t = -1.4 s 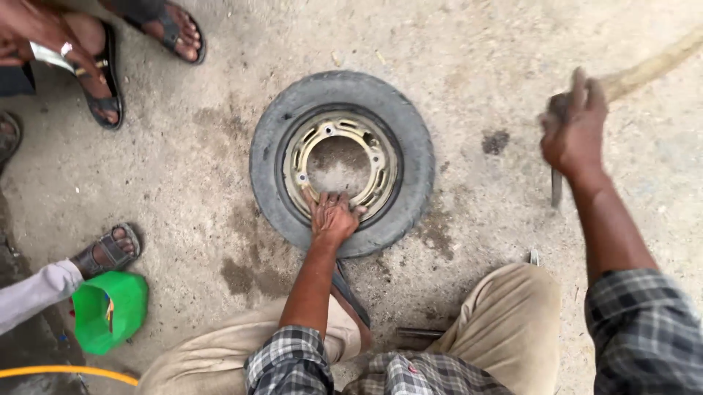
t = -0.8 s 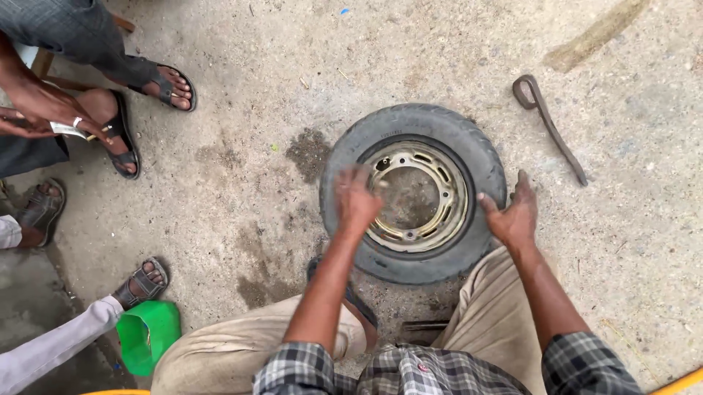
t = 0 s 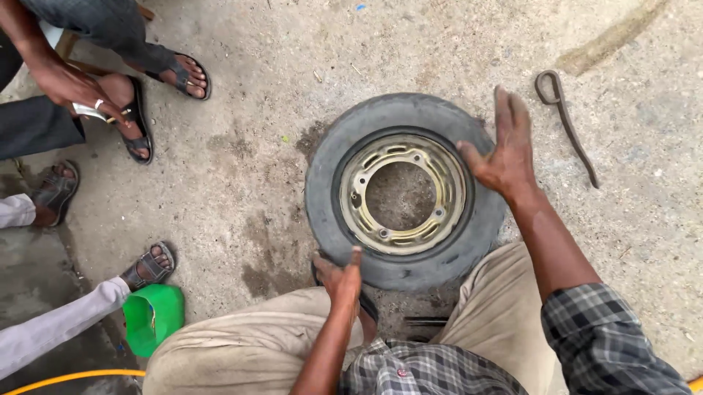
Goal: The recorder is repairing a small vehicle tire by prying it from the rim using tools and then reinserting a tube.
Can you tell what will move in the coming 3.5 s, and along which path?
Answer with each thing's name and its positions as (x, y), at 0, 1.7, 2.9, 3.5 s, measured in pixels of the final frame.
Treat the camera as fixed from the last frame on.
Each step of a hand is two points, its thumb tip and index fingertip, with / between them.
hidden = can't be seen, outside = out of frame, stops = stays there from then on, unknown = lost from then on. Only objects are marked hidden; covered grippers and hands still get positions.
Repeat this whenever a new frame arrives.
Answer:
small gray tire on a gold metal rim: (404, 192) (394, 186) (411, 186) (423, 191)
left hand: (360, 252)/(309, 256) (138, 333)/(113, 303) (375, 157)/(355, 98) (378, 173)/(359, 115)
right hand: (466, 161)/(500, 96) (383, 235)/(410, 216) (426, 230)/(496, 242) (455, 221)/(521, 205)

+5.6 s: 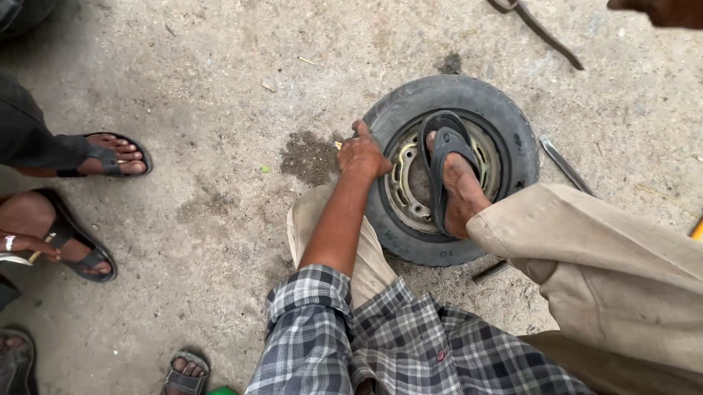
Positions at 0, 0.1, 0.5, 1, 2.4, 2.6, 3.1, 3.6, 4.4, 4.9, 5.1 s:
small gray tire on a gold metal rim: (448, 171) (442, 177) (420, 165) (420, 170) (413, 160) (414, 161) (417, 167) (433, 176) (430, 200) (434, 205) (438, 201)
left hand: (385, 170)/(355, 129) (382, 175)/(353, 133) (378, 170)/(340, 120) (375, 177)/(352, 119) (442, 116)/(446, 121) (438, 123)/(442, 128) (410, 97)/(437, 115) (421, 104)/(438, 118) (431, 115)/(444, 129) (425, 129)/(435, 151) (396, 143)/(404, 155)

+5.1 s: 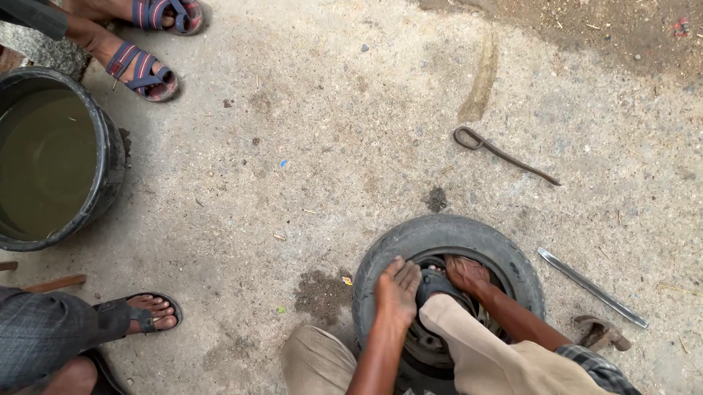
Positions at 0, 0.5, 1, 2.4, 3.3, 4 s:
small gray tire on a gold metal rim: (448, 306) (444, 315) (444, 329) (440, 288) stops
left hand: (398, 264)/(408, 266) (369, 275)/(396, 280) (359, 284)/(390, 290) (371, 263)/(398, 267) stops
right hand: (447, 261)/(450, 266) (444, 250)/(447, 254) (448, 255)/(451, 258) (436, 263)/(447, 245) (447, 274)/(447, 262) (423, 266)/(444, 254)

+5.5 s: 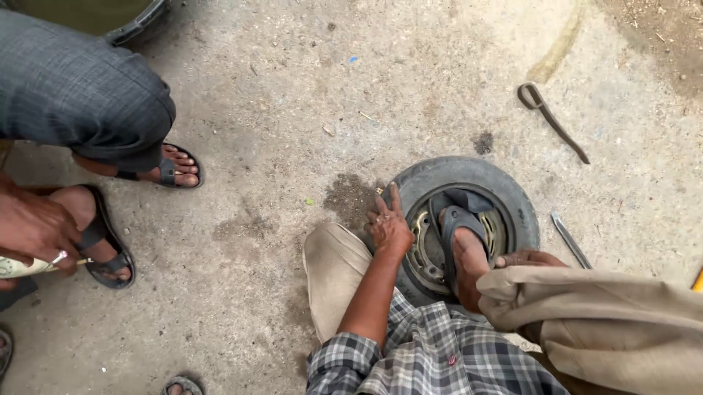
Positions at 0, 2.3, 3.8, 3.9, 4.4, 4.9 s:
small gray tire on a gold metal rim: (454, 235) (455, 231) (436, 208) (434, 217) (425, 205) (438, 199)
black rubber inner tube: (462, 201) (462, 201) (472, 234) (469, 240) (447, 246) (449, 241)
left hand: (409, 233)/(387, 180) (398, 233)/(375, 177) (378, 185)/(343, 139) (386, 220)/(329, 185) (368, 223)/(324, 179) (384, 203)/(327, 172)
right hand: (668, 168)/(666, 159) (667, 156)/(686, 144) (489, 219)/(527, 190) (484, 197)/(525, 157) (473, 214)/(521, 172) (490, 173)/(531, 153)

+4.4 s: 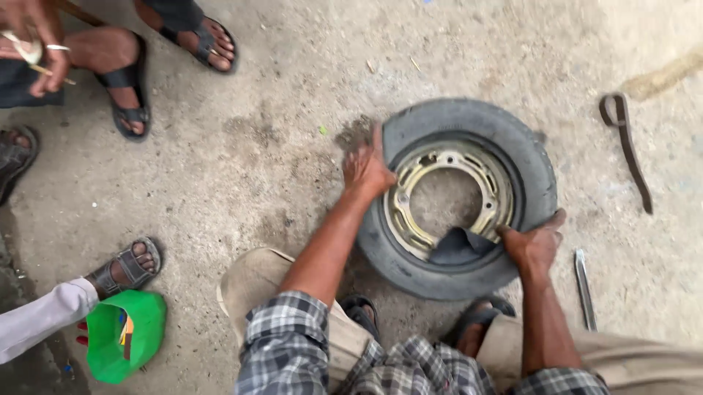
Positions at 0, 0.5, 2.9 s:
small gray tire on a gold metal rim: (456, 199) (472, 198) (469, 206)
black rubber inner tube: (459, 247) (463, 243) (442, 248)
left hand: (392, 189)/(370, 125) (417, 177)/(375, 121) (424, 192)/(392, 133)
right hand: (499, 231)/(570, 210) (537, 197)/(589, 196) outside

